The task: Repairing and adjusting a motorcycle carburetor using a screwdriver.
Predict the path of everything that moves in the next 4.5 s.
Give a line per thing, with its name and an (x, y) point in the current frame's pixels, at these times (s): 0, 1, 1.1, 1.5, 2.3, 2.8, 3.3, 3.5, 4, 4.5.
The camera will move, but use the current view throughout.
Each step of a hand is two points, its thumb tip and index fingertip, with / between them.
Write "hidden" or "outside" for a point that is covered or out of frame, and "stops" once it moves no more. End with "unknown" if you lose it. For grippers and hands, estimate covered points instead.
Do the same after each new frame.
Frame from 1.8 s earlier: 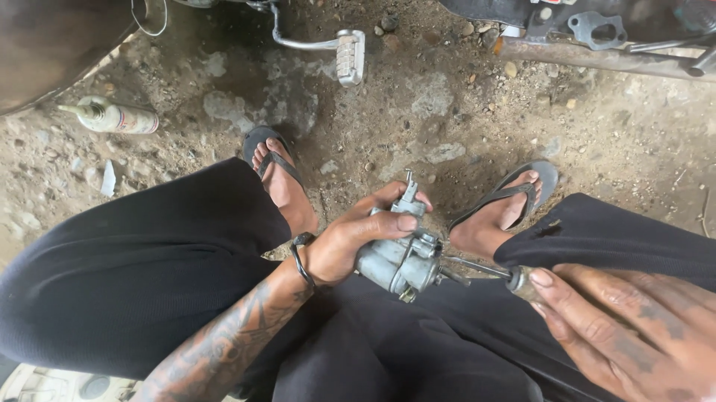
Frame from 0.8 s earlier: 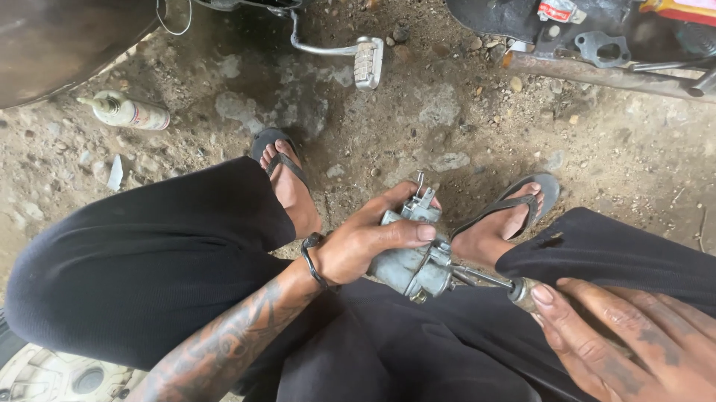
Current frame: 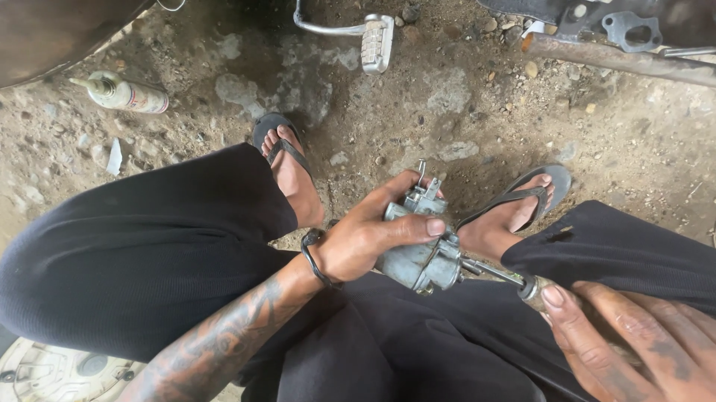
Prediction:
grey metal carburetor: (423, 248) (416, 256) (414, 255) (415, 265) (416, 265) (415, 254) (412, 253) (411, 254) (416, 247) (418, 249)
wooden-handled screwdriver: (535, 290) (543, 290) (570, 289) (545, 288) (535, 300) (528, 291) (517, 292) (516, 288) (522, 280) (525, 284)
left hand: (438, 226)/(441, 191) (426, 227)/(446, 213) (421, 224)/(451, 217) (422, 230)/(456, 229) (430, 238)/(453, 227) (430, 229)/(438, 203) (427, 232)/(412, 186) (427, 232)/(400, 188) (430, 222)/(409, 187) (433, 223)/(416, 193)
right hand: (558, 312)/(548, 290) (565, 319)/(563, 277) (577, 315)/(582, 266) (561, 316)/(561, 268) (557, 327)/(556, 290) (557, 325)/(547, 283) (527, 304)/(533, 283) (524, 304)/(526, 278) (546, 311)/(539, 280) (545, 313)/(536, 279)

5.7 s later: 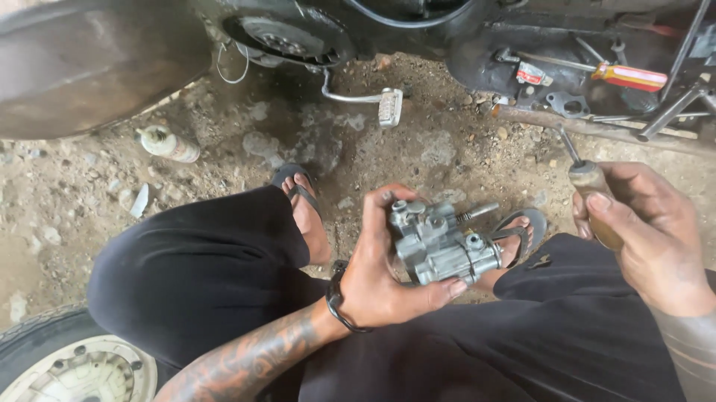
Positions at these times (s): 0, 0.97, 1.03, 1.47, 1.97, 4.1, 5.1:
grey metal carburetor: (439, 243) (545, 203) (550, 198) (441, 106) (371, 114) (403, 175) (445, 155)
wooden-handled screwdriver: (590, 185) outside outside outside outside outside outside
left hand: (455, 285)/(414, 202) (509, 270)/(492, 344) (522, 259)/(503, 332) (461, 207)/(340, 10) (310, 70)/(387, 62) (360, 167)/(427, 150) (472, 189)/(428, 103)
right hand: (594, 201)/(588, 177) (697, 204)/(642, 70) (699, 200)/(639, 69) outside (707, 82)/outside outside (496, 237)/(510, 225)

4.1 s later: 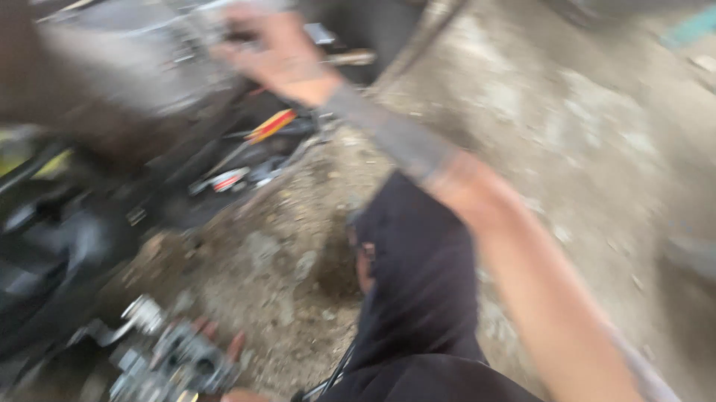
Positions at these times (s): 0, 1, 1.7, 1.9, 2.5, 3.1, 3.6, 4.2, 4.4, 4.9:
grey metal carburetor: (173, 366) (150, 355) (134, 376) (171, 342) (166, 345) (176, 338) (181, 339) (215, 331) (231, 330) (245, 326)
small open-end wrench: hidden (251, 325) (225, 356) (227, 343) (247, 315) (251, 330) (255, 315) (278, 344) (281, 351) (252, 322)
left hand: outside/(174, 328) (167, 375)/(116, 324) outside/(110, 331) (163, 356)/(168, 309) (160, 357)/(151, 313) (171, 348)/(164, 309) (176, 347)/(168, 309) (200, 330)/(209, 302) (214, 317)/(226, 298) (216, 311)/(231, 298)
right hand: (216, 54)/(223, 44) (259, 339)/(257, 323) (233, 358)/(216, 358) (244, 336)/(220, 347) (229, 344)/(226, 326) (233, 347)/(222, 333) (249, 342)/(236, 323) (271, 333)/(241, 344) (277, 332)/(244, 349) (243, 330)/(233, 321)

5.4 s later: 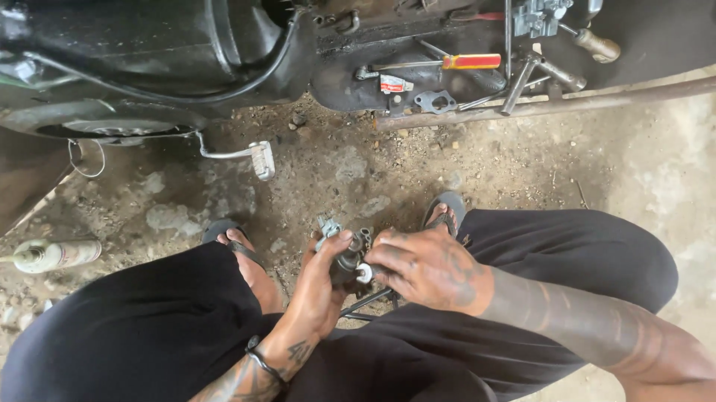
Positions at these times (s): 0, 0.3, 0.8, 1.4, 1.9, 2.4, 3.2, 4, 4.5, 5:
grey metal carburetor: (347, 257) (350, 259) (354, 242) (363, 236) (357, 224) (361, 216) (354, 225) (357, 252) (354, 254) (335, 241)
small open-end wrench: (370, 271) (375, 279) (383, 267) (394, 276) (399, 241) (419, 224) (405, 251) (386, 294) (384, 303) (379, 284)
left hand: (350, 233)/(348, 240) (354, 240)/(351, 238) (358, 232)/(331, 224) (366, 222)/(360, 220) (367, 202)/(351, 198) (364, 202)/(352, 189) (380, 223)/(346, 199) (366, 232)/(352, 231) (367, 239)/(351, 233) (363, 239)/(331, 218)
right hand: (369, 271)/(370, 260) (379, 277)/(373, 260) (380, 273)/(383, 247) (389, 268)/(383, 254) (386, 250)/(379, 229) (423, 232)/(415, 214) (397, 253)/(396, 246) (391, 281)/(380, 267) (388, 287)/(378, 273) (382, 284)/(372, 262)

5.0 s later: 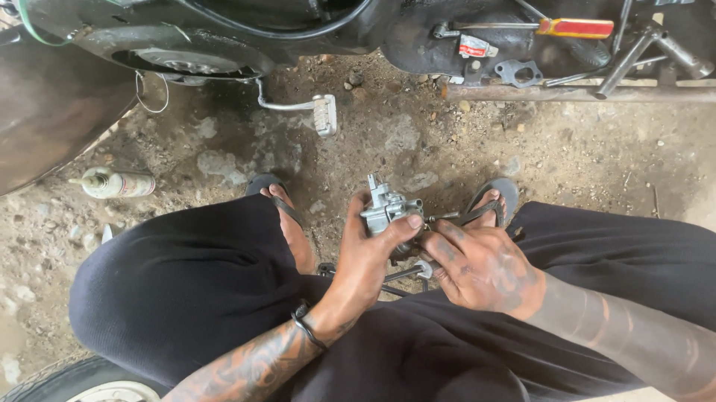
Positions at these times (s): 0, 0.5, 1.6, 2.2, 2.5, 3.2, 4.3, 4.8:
grey metal carburetor: (392, 217) (387, 212) (411, 228) (433, 255) (430, 255) (420, 247) (373, 216) (381, 212)
small open-end wrench: (430, 268) (439, 234) (488, 215) (523, 186) (522, 191) (664, 69) (529, 56) (529, 56)
left hand: (427, 219)/(388, 191) (421, 224)/(368, 182) (443, 260)/(406, 184) (458, 294)/(426, 198) (454, 291)/(421, 198) (451, 291)/(421, 196) (394, 226)/(364, 186) (398, 219)/(373, 180)
right hand: (434, 268)/(425, 243) (429, 240)/(445, 257) (491, 229)/(482, 198) (521, 200)/(514, 178) (518, 206)/(510, 184) (630, 77)/(640, 55) outside (702, 33)/outside

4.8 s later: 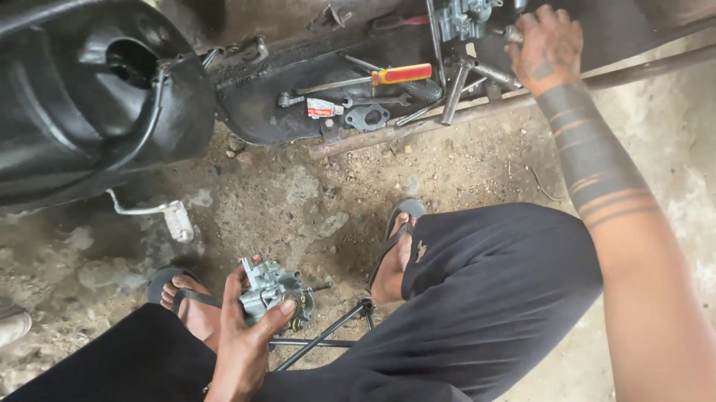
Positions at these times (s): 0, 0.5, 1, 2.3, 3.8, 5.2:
grey metal carburetor: (274, 295) (219, 355) outside (231, 386) (241, 393) (269, 302)
wooden-handled screwdriver: (516, 36) (508, 118) outside (353, 370) (351, 370) hidden
left hand: (291, 300)/(261, 260) (271, 376)/(197, 303) outside/(156, 360) outside/(209, 328) outside/(223, 332) (227, 319)/(261, 258)
right hand: (508, 49)/(519, 29) (495, 155)/(497, 109) outside (383, 380)/(331, 380) (383, 389)/(346, 383) unknown

